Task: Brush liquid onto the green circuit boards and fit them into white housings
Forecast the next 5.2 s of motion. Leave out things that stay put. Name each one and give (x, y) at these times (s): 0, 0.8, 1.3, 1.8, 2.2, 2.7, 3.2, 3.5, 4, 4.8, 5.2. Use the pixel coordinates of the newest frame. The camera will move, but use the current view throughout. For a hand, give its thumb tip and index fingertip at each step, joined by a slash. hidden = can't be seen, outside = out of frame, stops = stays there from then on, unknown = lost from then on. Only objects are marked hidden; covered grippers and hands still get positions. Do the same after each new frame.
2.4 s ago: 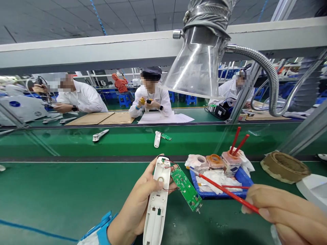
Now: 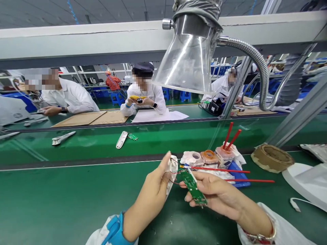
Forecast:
white plastic housing: (171, 176) (169, 160) (169, 165) (168, 164) (171, 171) (171, 167) (170, 183) (170, 184) (171, 188) (178, 186) (174, 185)
green circuit board with display: (193, 186) (184, 177) (185, 172) (183, 181) (185, 179) (182, 179) (179, 179) (179, 181) (180, 183) (182, 176) (179, 178)
left hand: (170, 173)/(170, 154) (165, 168)/(176, 159) (168, 166)/(178, 158) (162, 175)/(178, 165) (175, 179)/(184, 167) (175, 173)/(182, 165) (176, 171)/(185, 166) (175, 171)/(184, 167) (174, 174)/(186, 172) (175, 173)/(169, 152) (170, 167)/(168, 151)
right hand: (195, 185)/(183, 177) (178, 176)/(179, 167) (181, 178)/(180, 158) (178, 182)/(178, 166) (180, 175)/(181, 167) (178, 176)/(179, 167) (176, 182)/(182, 157) (177, 184)/(180, 160) (176, 187)/(178, 161) (180, 178)/(181, 156) (179, 182)/(178, 160)

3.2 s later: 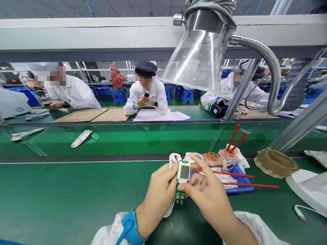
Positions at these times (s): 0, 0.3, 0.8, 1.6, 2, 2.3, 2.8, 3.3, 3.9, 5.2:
white plastic housing: (173, 184) (173, 185) (174, 189) (181, 187) (177, 186) (179, 185) (179, 187) (180, 190) stops
green circuit board with display: (182, 180) (182, 182) (183, 184) (185, 177) (182, 179) (183, 180) (182, 181) (180, 183) (180, 183) (176, 184)
left hand: (179, 171)/(188, 167) (177, 172)/(188, 168) (177, 174)/(189, 173) (178, 174)/(172, 151) (174, 168)/(171, 151) (177, 170)/(170, 151) (184, 173)/(174, 153) (184, 172)/(174, 154) (183, 172)/(174, 154) (180, 169)/(176, 160)
right hand: (179, 183)/(185, 157) (180, 185)/(183, 161) (180, 188)/(181, 161) (183, 179)/(184, 156) (182, 183)/(181, 160) (182, 184)/(182, 160) (186, 180)/(183, 161) (185, 182)/(182, 163) (183, 182)/(181, 162) (174, 186)/(171, 174)

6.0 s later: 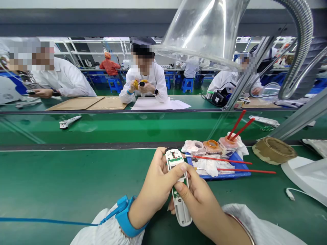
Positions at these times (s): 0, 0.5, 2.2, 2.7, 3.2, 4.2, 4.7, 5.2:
red-handled brush: (217, 160) (217, 160) (217, 160) (217, 160) (217, 160) (220, 156) (245, 157) (286, 160)
white plastic housing: (178, 187) (179, 188) (187, 178) (165, 134) (169, 127) (163, 118) stops
green circuit board with display: (177, 178) (177, 178) (185, 169) (165, 130) (165, 125) (164, 115) stops
white plastic housing: (264, 121) (264, 121) (264, 121) (264, 121) (264, 121) (264, 121) (237, 106) (265, 89)
green circuit board with display: (267, 129) (267, 129) (267, 129) (267, 129) (267, 129) (267, 129) (267, 129) (263, 100)
left hand: (186, 162)/(176, 156) (185, 162)/(176, 156) (180, 152)/(172, 143) (155, 123)/(155, 124) (169, 125)/(164, 117) (188, 123)/(187, 120) (210, 123)/(212, 118) (200, 117)/(198, 117)
right hand: (174, 180)/(171, 171) (174, 177)/(170, 170) (172, 177)/(172, 158) unknown

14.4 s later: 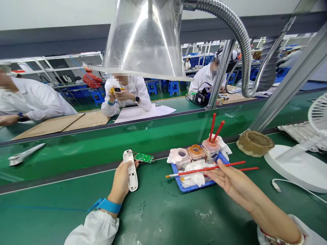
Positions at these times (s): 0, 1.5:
red-handled brush: (207, 169) (202, 177)
white plastic housing: (131, 170) (146, 184)
green circuit board with display: (144, 158) (165, 208)
left hand: (133, 161)/(133, 157) (143, 187)/(151, 166)
right hand: (214, 162)/(214, 163) (160, 224)/(157, 200)

